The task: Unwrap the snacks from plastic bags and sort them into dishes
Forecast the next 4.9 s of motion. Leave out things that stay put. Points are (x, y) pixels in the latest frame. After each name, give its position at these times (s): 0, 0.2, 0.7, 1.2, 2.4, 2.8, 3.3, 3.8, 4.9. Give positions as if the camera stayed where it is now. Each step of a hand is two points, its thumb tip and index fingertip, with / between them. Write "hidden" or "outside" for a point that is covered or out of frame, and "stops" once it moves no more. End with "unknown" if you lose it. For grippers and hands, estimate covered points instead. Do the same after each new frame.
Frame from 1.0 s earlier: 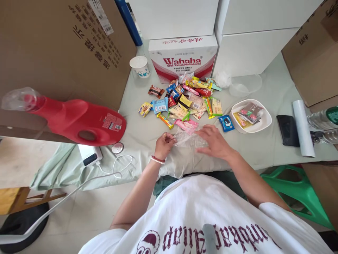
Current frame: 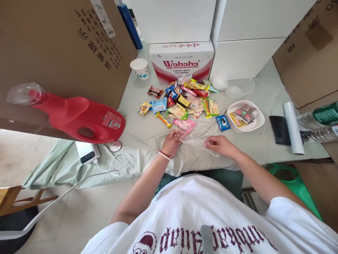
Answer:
clear plastic wrap sheet: (200, 135) (202, 141) (202, 142) (201, 147) (198, 149) (201, 149) (197, 149) (194, 150) (197, 149)
cream snack packet with green ends: (213, 107) (213, 107) (213, 107) (212, 104) (190, 116) (193, 111) (205, 107) (203, 143) (192, 142)
left hand: (183, 134)/(179, 133) (182, 131)/(179, 131) (188, 139)/(188, 133) (185, 149)/(183, 137) (185, 149)/(184, 137) (185, 149)/(184, 137) (186, 149)/(184, 137) (178, 149)/(179, 138) (176, 145)/(175, 147)
right hand: (205, 142)/(204, 144) (195, 157)/(188, 156) (184, 168)/(178, 165) (212, 109)/(217, 107) (196, 117)/(190, 109) (199, 112)/(192, 105) (205, 119)/(206, 111) (205, 152)/(206, 140) (198, 148)/(195, 137)

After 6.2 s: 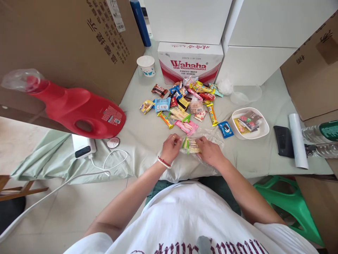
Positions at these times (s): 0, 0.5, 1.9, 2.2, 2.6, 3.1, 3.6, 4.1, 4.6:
clear plastic wrap sheet: (200, 150) (198, 150) (192, 154) (195, 156) (195, 146) (194, 142) (193, 144) (196, 146) (203, 147)
cream snack packet with green ends: (192, 145) (194, 146) (196, 147) (198, 147) (198, 147) (198, 147) (193, 144) (194, 146) (199, 146)
left hand: (180, 140)/(181, 142) (183, 147)/(189, 144) (172, 158)/(175, 147) (172, 176)/(181, 165) (175, 147)/(174, 151) (163, 141)/(168, 136) (192, 151)/(193, 152) (182, 144)/(178, 143) (195, 155)/(199, 148)
right hand: (199, 153)/(196, 143) (199, 152)/(196, 143) (200, 158)/(199, 144) (216, 172)/(211, 169) (218, 151)/(214, 151) (204, 132)/(204, 124) (201, 148)/(192, 146) (200, 154)/(190, 150) (214, 160)/(208, 158)

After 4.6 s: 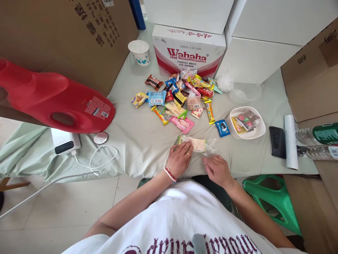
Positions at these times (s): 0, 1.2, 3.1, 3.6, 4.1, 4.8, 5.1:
clear plastic wrap sheet: (198, 145) (189, 141) (213, 150) (261, 121) (259, 126) (255, 134) (255, 134)
cream snack packet with green ends: (194, 145) (187, 140) (213, 150) (261, 120) (258, 127) (254, 135) (254, 135)
clear plastic wrap sheet: hidden hidden hidden hidden hidden (224, 79) (243, 54)
left hand: (190, 153)/(194, 147) (190, 155)/(197, 149) (202, 154)/(202, 146) (179, 151)/(181, 146) (174, 153)/(180, 147) (152, 154)/(155, 155) (154, 151)/(158, 152)
right hand: (208, 160)/(203, 157) (197, 140)/(195, 142) (217, 150)/(217, 147) (264, 123)/(264, 122) unknown

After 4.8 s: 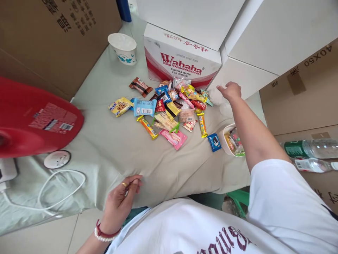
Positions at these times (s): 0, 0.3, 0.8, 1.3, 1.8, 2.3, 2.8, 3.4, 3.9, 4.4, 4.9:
clear plastic wrap sheet: (218, 94) (239, 77) (195, 155) (194, 160) (187, 162) (186, 164) (186, 159) (182, 159) (183, 164) (184, 167) (179, 176)
left hand: (139, 180)/(142, 178) (143, 177)/(146, 174) (199, 158)/(192, 142) (183, 161)/(177, 158) (180, 162)/(177, 150) (168, 151)/(167, 156) (162, 157)/(165, 155) (154, 171)/(164, 174) (153, 182)/(160, 180) (162, 182)/(163, 168) (153, 182)/(156, 171)
right hand: (218, 83)/(225, 87) (239, 72)/(244, 75) (201, 154)/(200, 152) (215, 155)/(213, 154) (195, 160)/(191, 160) (204, 155)/(202, 157) (213, 153)/(209, 153) (204, 163)/(201, 169) (216, 177)/(211, 182) (188, 150)/(185, 151) (184, 165)/(180, 165)

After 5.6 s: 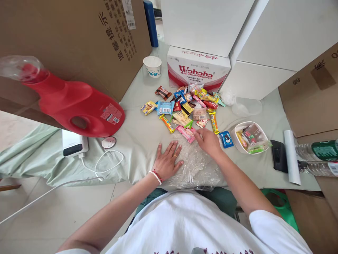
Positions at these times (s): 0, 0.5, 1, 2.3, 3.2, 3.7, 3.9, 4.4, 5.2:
clear plastic wrap sheet: (196, 168) (197, 167) (199, 166) (191, 170) (193, 161) (195, 149) (194, 156) (194, 152) (192, 154)
cream snack packet with green ends: (182, 119) (180, 121) (191, 133) (188, 154) (193, 155) (193, 155) (195, 158) (189, 151) (189, 153)
left hand: (182, 162)/(182, 146) (183, 163)/(182, 146) (184, 162)/(181, 144) (177, 156)/(178, 143) (170, 167)/(172, 168) (167, 153)/(174, 151) (187, 156)/(192, 151) (172, 146)/(175, 145) (173, 152)/(174, 156)
right hand: (193, 134)/(194, 136) (186, 128)/(186, 117) (195, 143)/(196, 131) (194, 160)/(192, 149) (215, 167)/(213, 167) (204, 137)/(203, 129) (196, 140)/(197, 134) (197, 165)/(188, 163) (199, 161)/(187, 157)

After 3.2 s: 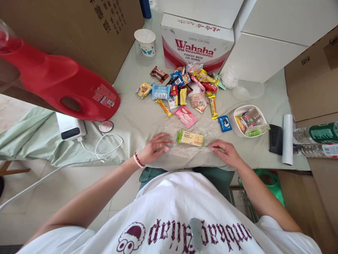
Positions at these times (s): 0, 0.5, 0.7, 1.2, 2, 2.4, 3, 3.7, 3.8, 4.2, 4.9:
clear plastic wrap sheet: (191, 143) (194, 132) (193, 139) (193, 135) (190, 137) (191, 137) (193, 135) (190, 135) (185, 133) (190, 133) (191, 136)
cream snack packet with green ends: (191, 138) (191, 138) (193, 141) (188, 134) (187, 137) (188, 137) (190, 135) (188, 134) (184, 133) (189, 133) (191, 136)
left hand: (169, 149)/(170, 151) (165, 135)/(172, 134) (185, 139)/(190, 135) (170, 130)/(173, 129) (171, 135)/(173, 139) (176, 136)/(171, 129) (192, 144)/(191, 137) (186, 145)/(192, 137) (186, 146)/(192, 138) (174, 142)/(176, 132) (186, 138)/(186, 128)
right hand: (212, 149)/(210, 149) (202, 120)/(202, 113) (194, 124)/(196, 119) (195, 148)/(186, 146) (197, 144)/(185, 140) (195, 145)/(184, 141) (197, 146)/(190, 146) (197, 136)/(198, 139) (192, 134)/(191, 137) (187, 144)/(183, 135) (198, 135)/(192, 134)

